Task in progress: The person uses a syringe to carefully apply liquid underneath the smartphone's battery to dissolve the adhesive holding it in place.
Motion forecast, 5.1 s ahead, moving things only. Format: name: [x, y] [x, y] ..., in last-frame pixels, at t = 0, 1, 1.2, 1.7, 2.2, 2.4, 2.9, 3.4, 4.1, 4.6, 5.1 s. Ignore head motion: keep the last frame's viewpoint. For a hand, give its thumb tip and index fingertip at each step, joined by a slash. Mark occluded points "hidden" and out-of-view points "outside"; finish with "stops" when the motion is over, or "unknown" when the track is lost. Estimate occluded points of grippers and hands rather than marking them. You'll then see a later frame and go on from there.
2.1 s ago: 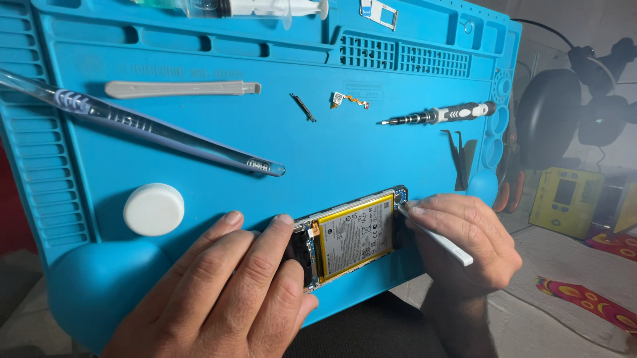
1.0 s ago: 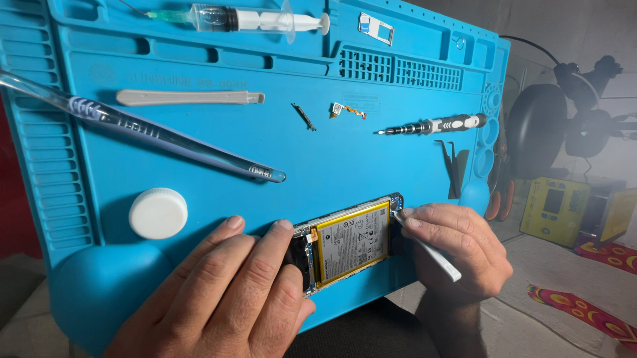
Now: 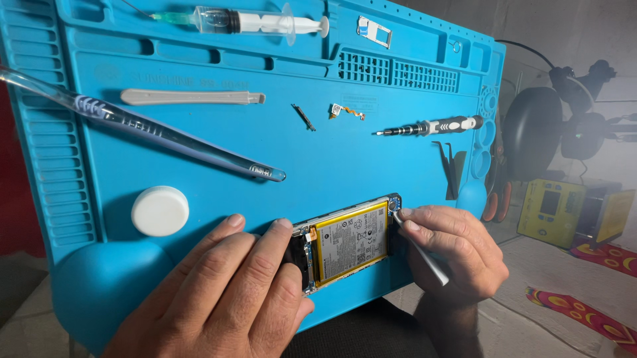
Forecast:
white plastic pry tool: [424, 254] [437, 239] [437, 240] [426, 249] [479, 237] [462, 220] [460, 196] [457, 197] stops
left hand: [318, 316]/[294, 269] [319, 314]/[294, 270] [320, 321]/[295, 275] [319, 322]/[295, 279] [326, 330]/[287, 271] [345, 304]/[323, 234] [362, 278]/[333, 232] [389, 222]/[384, 234] [492, 239]/[488, 241] [454, 196]/[457, 201] [424, 230]/[419, 223]
right hand: [405, 230]/[410, 235] [416, 221]/[411, 224] [415, 221]/[412, 224] [406, 225]/[413, 233] [448, 223]/[455, 223] [441, 214]/[439, 213] [454, 209]/[459, 197] [455, 212]/[460, 202] [453, 214]/[456, 208] stops

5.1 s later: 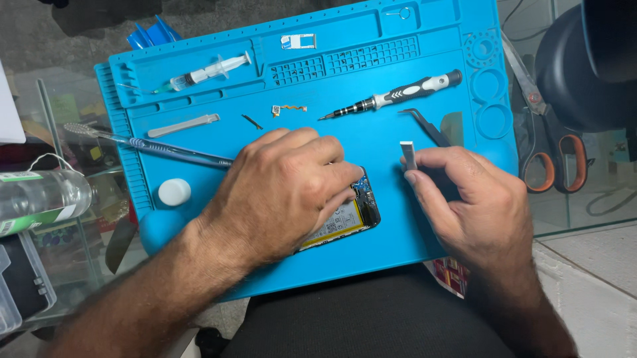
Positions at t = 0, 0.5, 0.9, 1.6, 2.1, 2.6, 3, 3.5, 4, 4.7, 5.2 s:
white plastic pry tool: [410, 160] [418, 160] [426, 156] [426, 157] [427, 177] [420, 150] [408, 170] [410, 167] [411, 156] [395, 147] [393, 148]
thin white antenna cable: hidden hidden hidden hidden hidden hidden hidden hidden [316, 162] [299, 163] [299, 167]
left hand: [357, 192]/[352, 186] [361, 185]/[359, 184] [364, 187]/[361, 180] [361, 186]/[359, 184] [352, 188]/[358, 192] [349, 191]/[352, 192] [353, 189]/[350, 188] [355, 185]/[350, 186] [337, 173]/[340, 176] [323, 175]/[322, 185] [321, 175]/[319, 183]

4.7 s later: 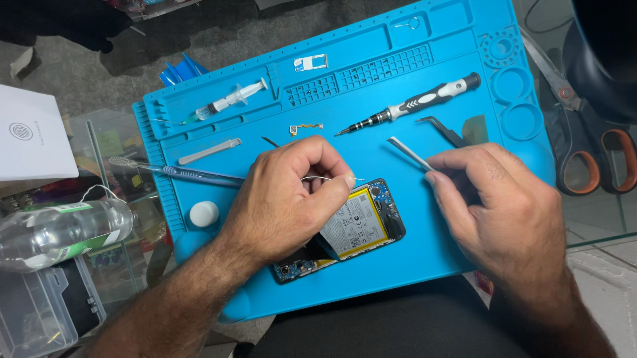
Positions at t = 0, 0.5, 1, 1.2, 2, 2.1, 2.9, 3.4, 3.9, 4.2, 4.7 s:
thin white antenna cable: [318, 178] [318, 181] [322, 183] [325, 183] [328, 178] [324, 179] [321, 180] [326, 182] [373, 154] [375, 154] [377, 149]
left hand: [343, 188]/[342, 198] [340, 188]/[339, 197] [342, 186]/[337, 193] [342, 187]/[339, 194] [349, 190]/[353, 197] [346, 189]/[349, 198] [340, 185]/[345, 199] [352, 186]/[362, 190] [295, 122]/[353, 160] [290, 121]/[351, 158] [334, 205]/[295, 158]
right hand: [433, 179]/[434, 171] [433, 178]/[435, 172] [430, 172]/[431, 171] [428, 169]/[429, 168] [383, 194]/[395, 178] [378, 190]/[388, 175] [361, 189]/[367, 185] [373, 183]/[380, 182] [423, 167]/[434, 172] [425, 168]/[435, 173] [429, 165]/[441, 170]

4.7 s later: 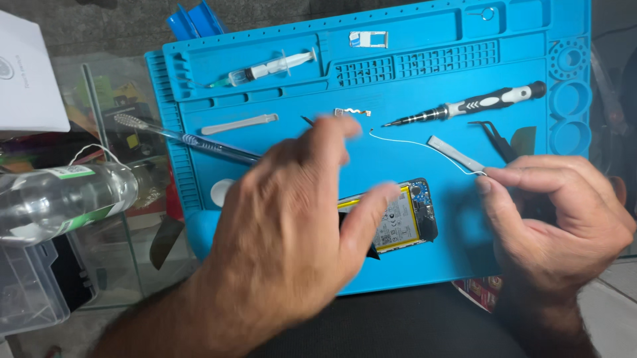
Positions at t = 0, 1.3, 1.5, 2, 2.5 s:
thin white antenna cable: [426, 145] [398, 159] [396, 160] stops
left hand: [402, 209]/[359, 149] [327, 245]/[305, 249] [333, 249]/[314, 247] [339, 255]/[319, 249] [383, 260]/[371, 231]
right hand: [482, 172]/[496, 179] [453, 168]/[463, 172] [454, 168]/[461, 173] [451, 176]/[460, 180] [445, 188]/[457, 190]

